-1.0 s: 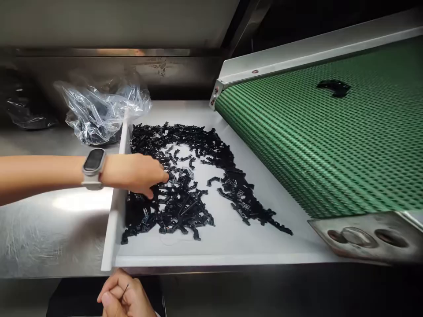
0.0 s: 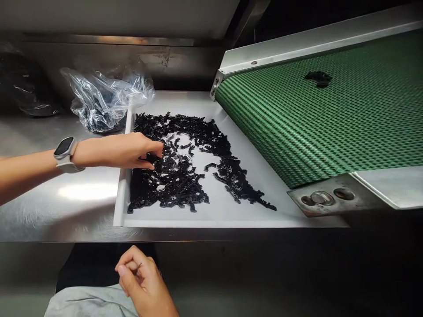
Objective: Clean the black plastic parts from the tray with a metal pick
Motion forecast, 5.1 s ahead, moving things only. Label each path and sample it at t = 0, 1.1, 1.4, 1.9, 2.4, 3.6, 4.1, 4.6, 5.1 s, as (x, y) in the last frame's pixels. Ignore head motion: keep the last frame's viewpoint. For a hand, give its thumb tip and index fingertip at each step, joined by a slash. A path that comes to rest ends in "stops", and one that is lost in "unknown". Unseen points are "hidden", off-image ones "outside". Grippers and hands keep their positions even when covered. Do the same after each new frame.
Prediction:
thin metal pick: (138, 269) (192, 203) (194, 198) (170, 232) (132, 289) hidden hidden (110, 255) (97, 251)
bunch of black plastic parts: (152, 158) (157, 187) (157, 187) (138, 213) (101, 231) (93, 236) (91, 239) (94, 234) (97, 233)
left hand: (151, 167)/(156, 161) (153, 189)/(158, 184) (159, 195)/(165, 181) (136, 215)/(131, 229) (85, 227)/(97, 242) (80, 230)/(92, 245) (78, 239)/(91, 250) (84, 239)/(95, 246) (89, 239)/(94, 245)
right hand: (115, 262)/(117, 273) (166, 193)/(166, 192) (163, 189)/(166, 188) (157, 207)/(143, 212) (115, 236)/(92, 236) unknown

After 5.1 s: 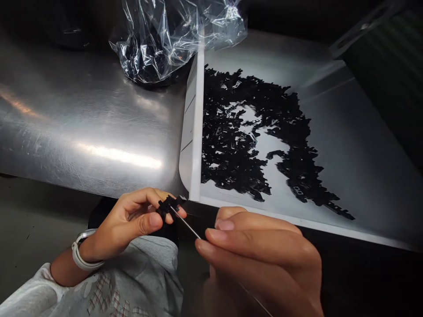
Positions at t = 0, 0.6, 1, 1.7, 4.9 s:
thin metal pick: (210, 249) (207, 261) (209, 264) (208, 268) (219, 272)
bunch of black plastic parts: (170, 211) (169, 216) (168, 217) (170, 221) (171, 227)
left hand: (161, 216)/(168, 224) (162, 220)/(169, 229) (164, 219)/(169, 230) (166, 226)/(171, 235) (161, 226)/(168, 239)
right hand: (212, 255)/(183, 242) (202, 254)/(179, 246) (199, 254)/(172, 250) (204, 270)/(183, 264) (185, 239)/(196, 267)

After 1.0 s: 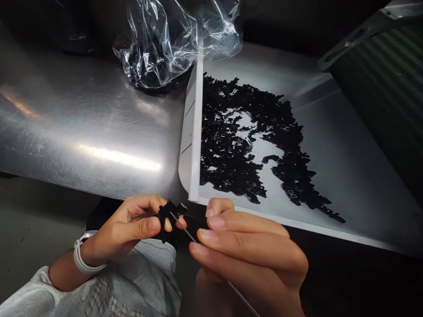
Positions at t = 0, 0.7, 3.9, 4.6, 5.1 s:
thin metal pick: (209, 258) (208, 262) (218, 268) (228, 270) (228, 269)
bunch of black plastic parts: (170, 217) (171, 220) (172, 226) stops
left hand: (166, 218)/(170, 229) (168, 224)/(172, 234) (163, 225)/(169, 237) (164, 226)/(166, 238) (160, 225)/(165, 236)
right hand: (200, 248)/(174, 247) (205, 263)/(184, 260) (186, 237)/(197, 263) (196, 236)/(196, 258) (198, 234)/(202, 256)

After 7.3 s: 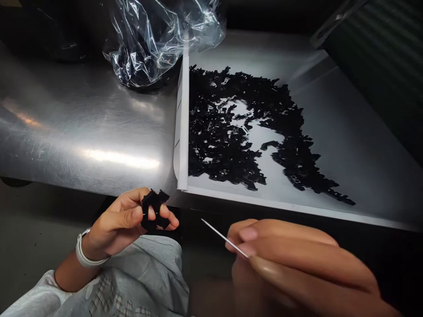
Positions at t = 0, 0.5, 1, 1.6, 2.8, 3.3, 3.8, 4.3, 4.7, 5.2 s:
thin metal pick: (212, 229) (208, 215) (212, 209) (203, 211) (211, 214) (218, 215) (215, 214) (213, 210) (216, 207) (212, 226)
bunch of black plastic parts: (155, 211) (170, 236) (171, 230) (173, 232) (172, 227) (173, 225) (176, 235) (175, 232) (176, 226) (167, 201)
left hand: (143, 209)/(151, 217) (153, 225)/(164, 235) (156, 221)/(165, 231) (166, 226)/(165, 237) (158, 216)/(166, 229) (161, 212)/(174, 227) (162, 225)/(169, 235) (162, 220)/(169, 231) (162, 215)/(168, 227) (159, 189)/(163, 197)

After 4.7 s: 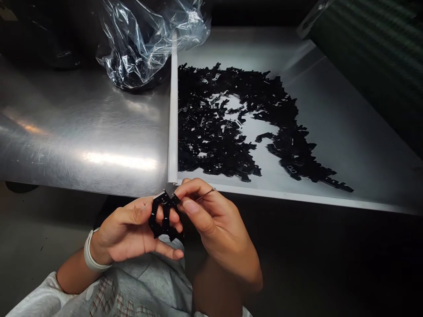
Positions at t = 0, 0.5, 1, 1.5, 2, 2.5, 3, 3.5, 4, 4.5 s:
thin metal pick: (202, 195) (202, 216) (202, 275) (179, 287) (188, 215) (194, 222) (206, 231) (206, 234) (190, 253) (184, 251)
bunch of black plastic parts: (165, 216) (158, 194) (155, 198) (152, 198) (150, 199) (156, 205) (160, 216) (165, 233) (146, 213) (144, 212)
left hand: (152, 206)/(159, 218) (149, 183)/(155, 191) (150, 195)/(157, 198) (151, 200)/(156, 203) (140, 201)/(145, 206) (144, 201)/(162, 207) (136, 221)/(161, 225) (147, 251)/(167, 246) (134, 207)/(141, 229) (138, 206)/(141, 228)
right hand: (178, 194)/(175, 200) (161, 213)/(170, 205) (162, 220)/(152, 225) (160, 223)/(143, 216) (167, 208)/(160, 206) (170, 203)/(161, 219) (178, 213)/(172, 232) (182, 214)/(178, 237) (159, 219)/(157, 228) (154, 216)/(151, 221)

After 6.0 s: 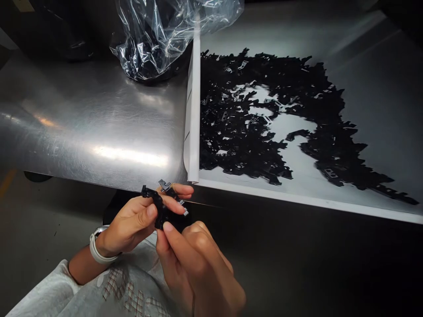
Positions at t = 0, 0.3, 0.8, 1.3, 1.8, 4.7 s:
thin metal pick: hidden hidden (208, 232) (211, 241) (208, 237) hidden
left hand: (157, 202)/(179, 212) (155, 202)/(174, 215) (159, 208)/(175, 226) (159, 209)/(181, 221) (159, 205)/(183, 219) (236, 132)/(244, 126)
right hand: (165, 232)/(155, 225) (163, 232)/(162, 229) (168, 213)/(173, 223) (167, 212)/(173, 226) (165, 214)/(170, 229) (195, 225)/(186, 227)

